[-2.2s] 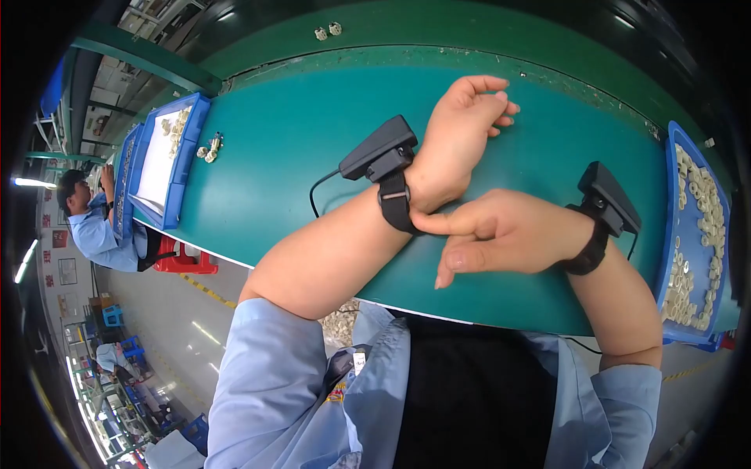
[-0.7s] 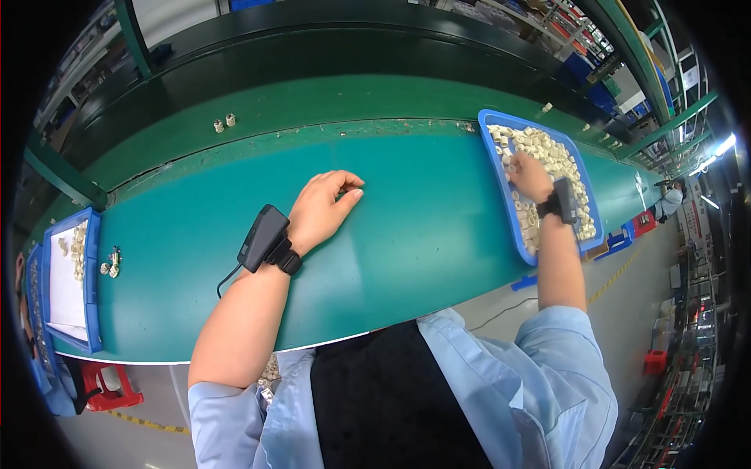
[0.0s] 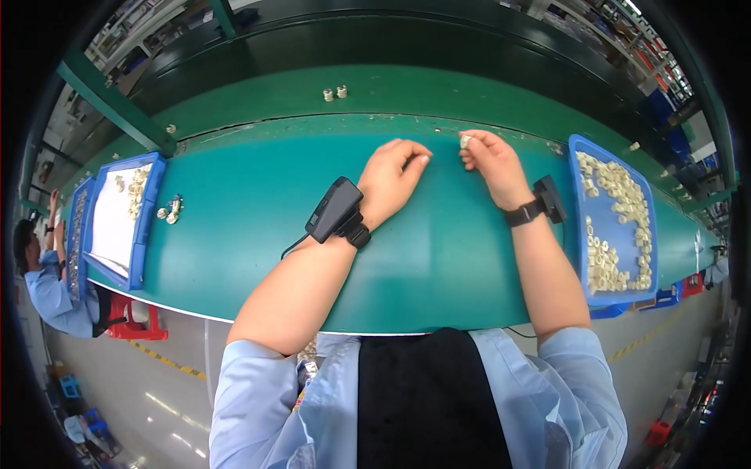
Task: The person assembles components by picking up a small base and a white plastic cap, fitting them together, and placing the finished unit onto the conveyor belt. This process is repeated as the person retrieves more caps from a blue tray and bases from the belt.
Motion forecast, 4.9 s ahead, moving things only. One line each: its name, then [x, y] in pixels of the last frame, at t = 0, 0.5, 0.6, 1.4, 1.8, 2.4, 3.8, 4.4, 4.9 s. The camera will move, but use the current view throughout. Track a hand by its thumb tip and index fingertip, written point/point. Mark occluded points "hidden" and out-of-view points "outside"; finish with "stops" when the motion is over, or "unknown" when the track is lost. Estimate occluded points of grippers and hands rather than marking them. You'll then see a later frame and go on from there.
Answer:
white plastic cap: [465, 142] [487, 142] [494, 142] [466, 158] [453, 161] [453, 163] [510, 94] [546, 119] [546, 119]
small base with metal contacts: [329, 95] [329, 95] [361, 89] [446, 171] [439, 163] [434, 165] hidden [541, 124] [541, 124]
small base with metal contacts: [341, 91] [341, 91] [341, 91] [341, 91] [341, 91] [341, 91] [341, 91] [413, 118] [424, 175]
left hand: [428, 164]/[427, 157] [335, 91]/[321, 80] [337, 95]/[325, 84] [438, 177]/[436, 163] [434, 164]/[437, 161] [431, 159]/[436, 164] [444, 159]/[441, 142] [427, 143]/[430, 137] [438, 165]/[441, 157]
right hand: [470, 141]/[459, 135] [468, 138]/[457, 136] [468, 136]/[457, 135] [458, 157]/[448, 147] [454, 171]/[448, 153] [457, 173]/[453, 152] [506, 103]/[516, 97] [440, 119]/[436, 109] [471, 170]/[460, 142]

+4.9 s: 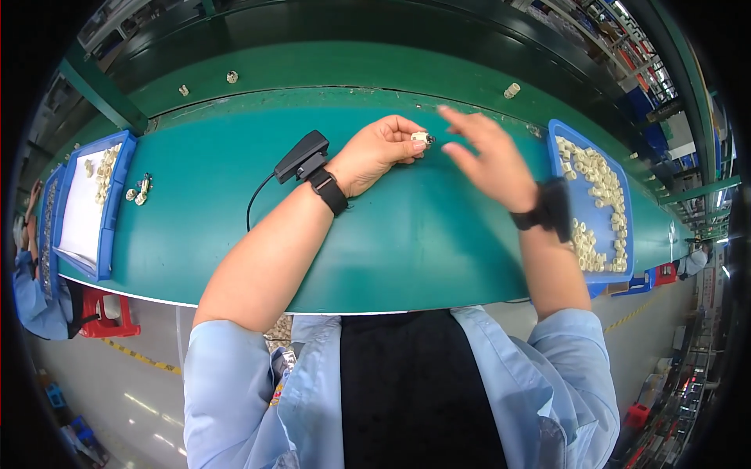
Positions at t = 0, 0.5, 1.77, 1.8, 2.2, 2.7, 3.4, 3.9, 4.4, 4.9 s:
white plastic cap: hidden hidden [446, 136] [445, 136] [446, 139] [438, 142] [428, 143] [484, 119] [544, 97] [544, 97]
small base with metal contacts: [420, 138] [435, 133] [419, 128] [419, 128] [427, 130] [426, 137] [413, 141] [455, 126] [498, 112] [538, 101]
small base with metal contacts: [232, 77] [232, 77] [232, 77] [232, 77] [232, 77] [232, 77] [232, 77] [232, 77] [232, 77] [395, 110]
left hand: [421, 141]/[424, 134] [416, 135]/[421, 131] [411, 126]/[422, 133] [410, 124]/[421, 132] [415, 128]/[422, 137] [421, 133]/[417, 146] [418, 124]/[420, 134] [415, 121]/[423, 126] [408, 116]/[420, 122] [404, 111]/[414, 115]
right hand: [455, 147]/[446, 118] [566, 212]/[566, 200] [451, 139]/[442, 131] [450, 140]/[441, 131] [445, 154]/[442, 131] [442, 158]/[438, 137] [425, 153]/[423, 138] [478, 77]/[485, 74] [372, 69]/[377, 51] [415, 130]/[415, 117]

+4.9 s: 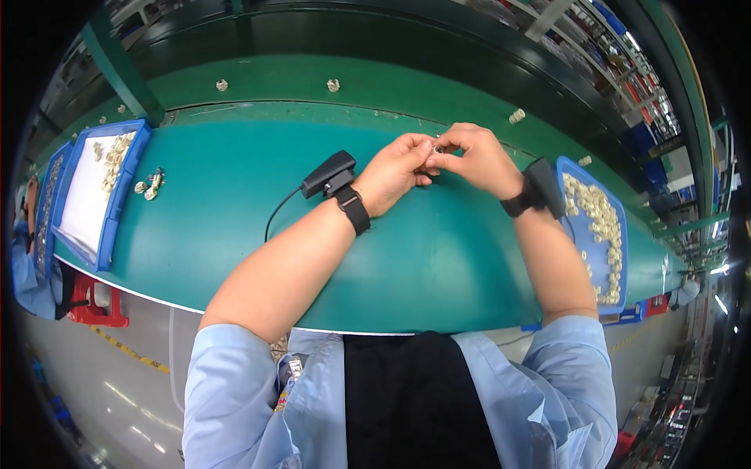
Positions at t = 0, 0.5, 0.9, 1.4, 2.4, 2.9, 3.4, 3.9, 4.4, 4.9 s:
white plastic cap: hidden hidden hidden [590, 218] [461, 175] [457, 173] [462, 176] [510, 108] [525, 117] [557, 139]
small base with metal contacts: [438, 149] [454, 165] [465, 173] [463, 173] [456, 174] [453, 173] [451, 176] [487, 163] [521, 152] [551, 142]
small base with metal contacts: [333, 84] [333, 84] [333, 84] [333, 84] [333, 84] [333, 84] [333, 84] [333, 84] [456, 110] [431, 170]
left hand: [426, 141]/[434, 145] [433, 153]/[438, 155] [433, 159]/[439, 157] unknown
right hand: [435, 160]/[436, 147] [573, 222]/[579, 214] [566, 249]/[569, 240] [581, 225]/[583, 211] [460, 170]/[456, 168] [458, 171]/[455, 166] [451, 181]/[451, 167] [494, 113]/[506, 113] [448, 113]/[453, 106] [477, 191]/[479, 171]

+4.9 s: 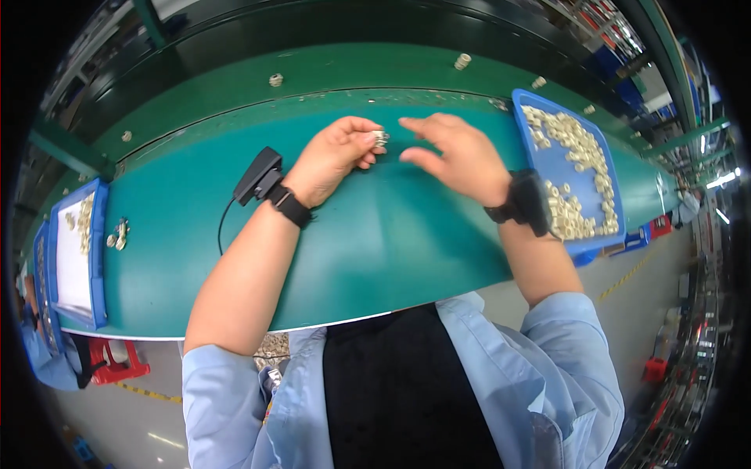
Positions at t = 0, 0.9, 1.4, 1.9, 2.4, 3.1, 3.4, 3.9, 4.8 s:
white plastic cap: hidden [445, 129] [395, 132] [390, 124] [381, 134] [373, 136] [396, 71] [524, 75] [524, 75]
small base with metal contacts: [379, 138] [385, 132] [347, 119] [354, 120] [348, 131] [353, 138] [380, 74] [520, 80] [520, 80]
small base with metal contacts: [276, 80] [276, 80] [276, 80] [276, 80] [276, 80] [276, 80] [276, 80] [276, 80] [382, 140]
left hand: [374, 135]/[377, 131] [374, 135]/[378, 133] [373, 128]/[378, 129] [371, 128]/[377, 130] [373, 129]/[375, 137] [373, 128]/[374, 132] [366, 120]/[371, 121] [367, 119]/[376, 125] [377, 136]/[382, 130]
right hand: [421, 147]/[419, 125] [456, 128]/[440, 118] [406, 132]/[401, 124] [405, 141]/[398, 122] [399, 150]/[394, 131] [386, 147]/[384, 132] [405, 84]/[408, 75] [453, 56]/[461, 44] [472, 139]/[472, 118]

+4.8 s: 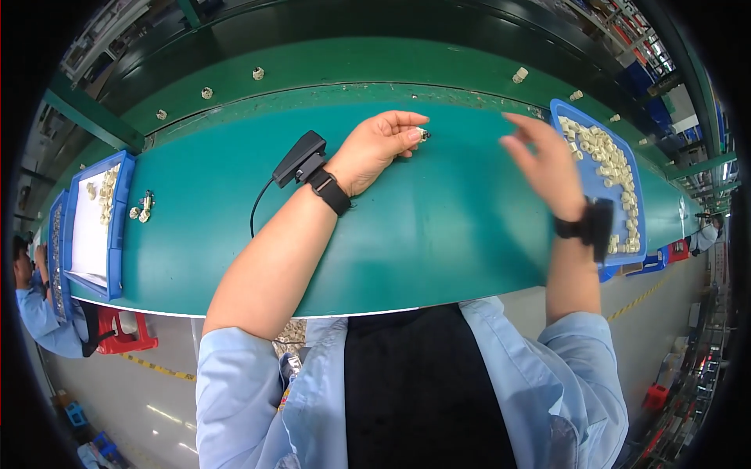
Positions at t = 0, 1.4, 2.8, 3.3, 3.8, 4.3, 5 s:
white plastic cap: hidden [454, 120] [439, 141] [439, 135] [483, 93] [510, 69] [510, 69]
small base with metal contacts: [421, 135] [417, 128] [426, 145] [427, 135] [470, 101] [506, 75] [506, 75]
small base with metal contacts: [258, 73] [258, 73] [258, 73] [258, 73] [258, 73] [383, 50] [448, 151]
left hand: [422, 130]/[427, 125] [417, 122]/[425, 119] [425, 139]/[421, 137] [420, 127]/[413, 120] [396, 101]/[408, 109] [393, 100]/[405, 108] [429, 157]/[431, 147]
right hand: [513, 144]/[514, 123] [460, 118]/[447, 106] [436, 143]/[434, 133] [427, 142]/[424, 128] [480, 67]/[493, 62] [376, 62]/[387, 49] [520, 161]/[523, 138]

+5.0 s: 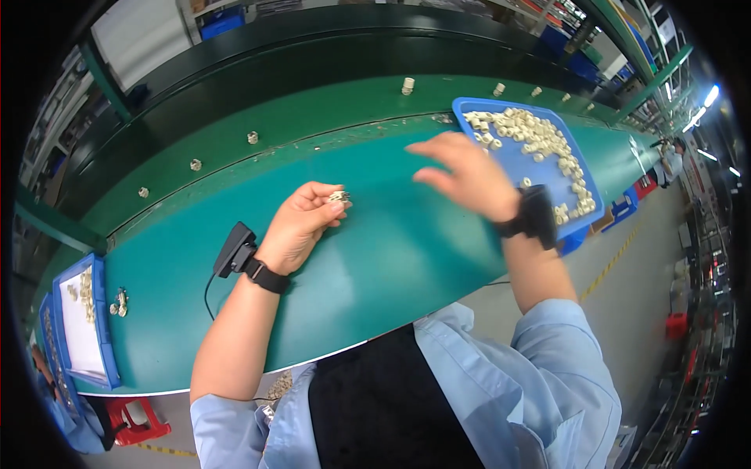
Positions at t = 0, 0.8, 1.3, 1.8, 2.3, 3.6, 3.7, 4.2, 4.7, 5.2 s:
small base with metal contacts: [338, 197] [392, 185] [398, 183] [390, 182] [381, 180] [366, 188] [363, 191] [298, 211] [285, 200] [297, 195]
white plastic cap: hidden [558, 142] [704, 220] [707, 218] [480, 85] [415, 92] stops
white plastic cap: hidden hidden hidden hidden hidden hidden [532, 166] [387, 169] [356, 181] [358, 181]
right hand: [430, 175]/[426, 152] [547, 150]/[548, 142] [701, 234]/[697, 217] [705, 236]/[698, 214] [475, 90]/[474, 86] [525, 190]/[525, 186] [532, 167]/[531, 164] [403, 166]/[387, 153] [360, 187]/[352, 169] [362, 191]/[355, 170]

